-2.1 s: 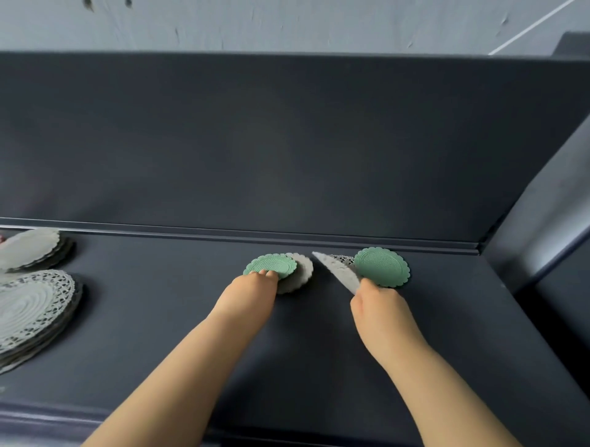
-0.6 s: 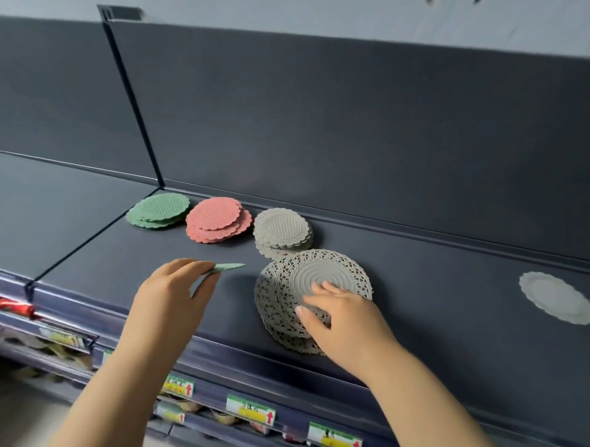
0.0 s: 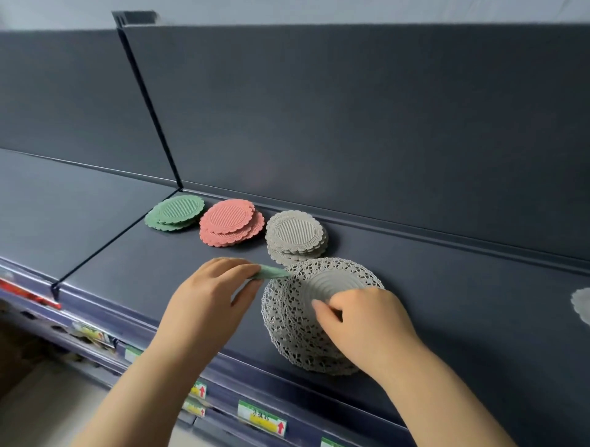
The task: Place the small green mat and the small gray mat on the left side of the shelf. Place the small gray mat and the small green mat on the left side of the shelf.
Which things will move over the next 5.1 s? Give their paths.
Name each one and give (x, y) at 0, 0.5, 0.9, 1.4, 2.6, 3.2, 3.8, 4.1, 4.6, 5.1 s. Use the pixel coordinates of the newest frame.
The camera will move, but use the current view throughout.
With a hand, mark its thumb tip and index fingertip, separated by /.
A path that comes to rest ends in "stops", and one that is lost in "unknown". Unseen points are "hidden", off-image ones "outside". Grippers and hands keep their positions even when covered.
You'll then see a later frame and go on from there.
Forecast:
small green mat: (269, 273) (197, 219) (175, 205) stops
small gray mat: (583, 304) (583, 304) (583, 304) (583, 304) (583, 304) (583, 304) (583, 304) outside (579, 301) outside
left hand: (257, 283)/(258, 273) (183, 230)/(190, 222) (170, 215)/(180, 208) (147, 226)/(164, 214) outside (430, 375)/(436, 346) outside outside outside outside
right hand: (312, 299)/(350, 327) (227, 251)/(238, 253) (180, 241)/(192, 236) (174, 245)/(187, 235) outside (516, 429)/(522, 388) outside outside outside outside

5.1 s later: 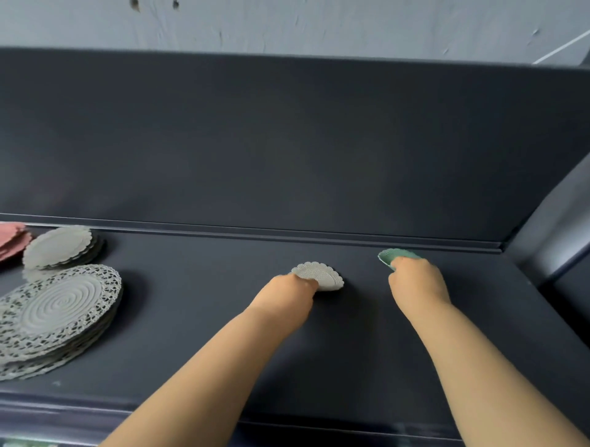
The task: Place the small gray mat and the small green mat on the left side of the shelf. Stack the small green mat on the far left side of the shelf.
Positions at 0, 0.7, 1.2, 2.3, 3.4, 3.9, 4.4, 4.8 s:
small gray mat: (317, 276) (75, 262) (8, 291) hidden (54, 244) stops
small green mat: (398, 257) (151, 256) (65, 281) (17, 237) outside outside outside hidden
left hand: (302, 288)/(326, 270) (43, 289)/(50, 270) outside outside outside outside outside outside
right hand: (403, 276)/(390, 266) (140, 260)/(137, 224) (36, 294)/(39, 284) outside outside outside outside outside

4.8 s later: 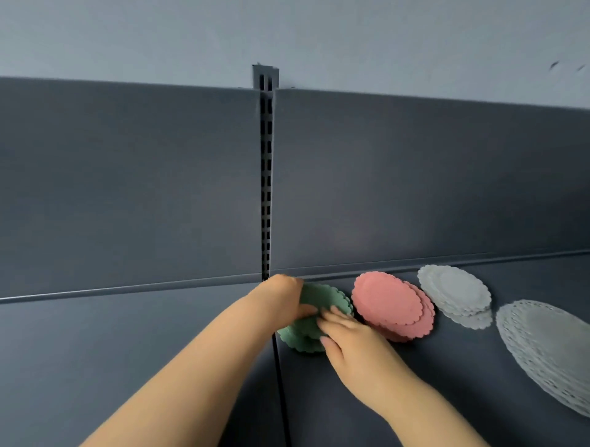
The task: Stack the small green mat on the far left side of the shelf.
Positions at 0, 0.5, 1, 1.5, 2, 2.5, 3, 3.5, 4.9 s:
stack of green mats: (315, 315) (310, 315) (314, 312) (330, 322) (220, 432) outside outside outside hidden
left hand: (316, 308)/(300, 293) (315, 313)/(277, 309) (317, 312)/(291, 287) (313, 326)/(296, 308) (204, 423)/(186, 407) outside outside outside outside
right hand: (320, 328)/(308, 303) (324, 318)/(314, 320) (325, 320)/(310, 312) (346, 322)/(347, 289) (241, 418)/(252, 383) outside outside outside outside

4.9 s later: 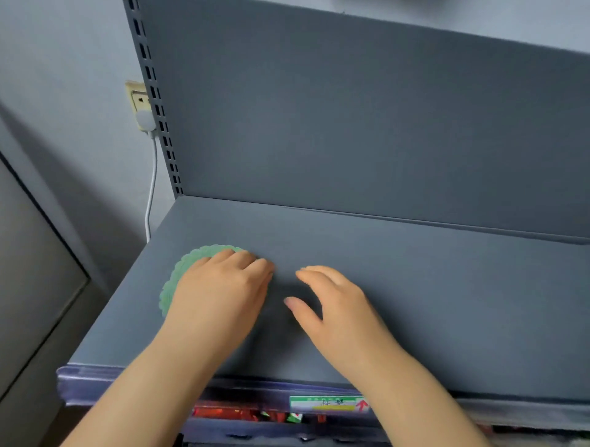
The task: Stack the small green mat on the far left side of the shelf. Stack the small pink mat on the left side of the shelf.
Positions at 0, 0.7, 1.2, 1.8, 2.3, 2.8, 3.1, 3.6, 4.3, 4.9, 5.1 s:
stack of green mats: (198, 277) (213, 282) stops
left hand: (257, 279)/(255, 285) outside outside outside outside outside outside outside outside outside outside
right hand: (286, 295)/(291, 263) outside outside outside outside outside outside outside outside outside outside

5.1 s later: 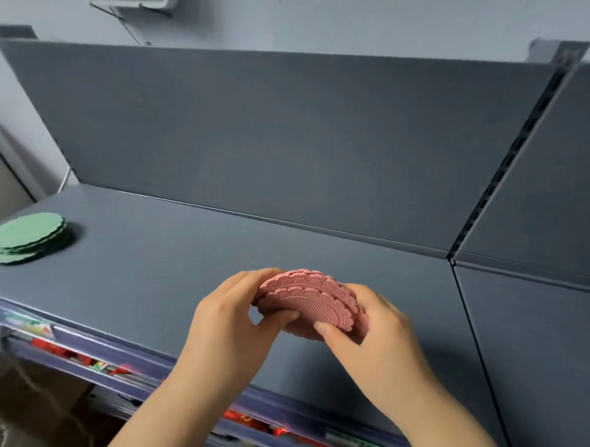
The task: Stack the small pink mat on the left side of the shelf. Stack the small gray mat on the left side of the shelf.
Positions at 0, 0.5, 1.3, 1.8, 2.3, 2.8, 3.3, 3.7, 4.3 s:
stack of pink mats: (310, 303) (271, 269) (68, 246) (69, 247) (75, 249) (36, 253) hidden hidden hidden
left hand: (288, 325)/(286, 283) (260, 285)/(251, 225) (83, 242)/(94, 201) (85, 242)/(88, 217) (84, 255)/(93, 246) (117, 292)/(133, 279) outside outside outside
right hand: (315, 327)/(322, 302) (276, 296)/(289, 282) (84, 260)/(103, 257) (83, 259)/(106, 255) (85, 259)/(120, 246) (108, 307)/(139, 257) outside outside outside

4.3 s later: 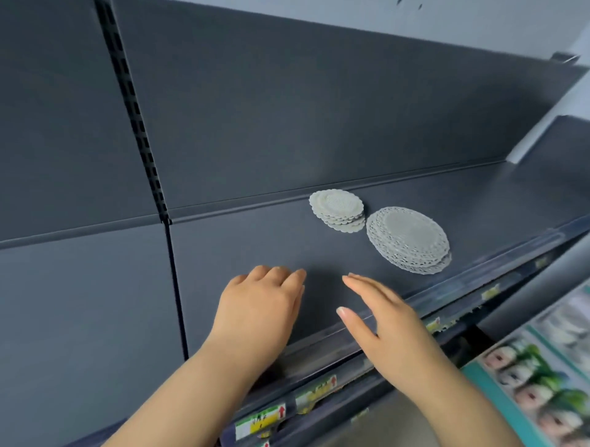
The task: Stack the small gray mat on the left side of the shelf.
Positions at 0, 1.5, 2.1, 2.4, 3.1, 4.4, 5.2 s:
stack of small gray mats: (337, 209) (322, 212) (324, 205) (306, 203) (192, 300) outside outside
left hand: (290, 298)/(290, 283) (336, 210)/(299, 192) (339, 207)/(305, 187) (321, 208)/(293, 188) (170, 340)/(151, 330) unknown
right hand: (338, 309)/(337, 271) (347, 212)/(342, 197) (347, 202)/(345, 179) (333, 211)/(333, 179) (194, 339)/(222, 281) outside outside

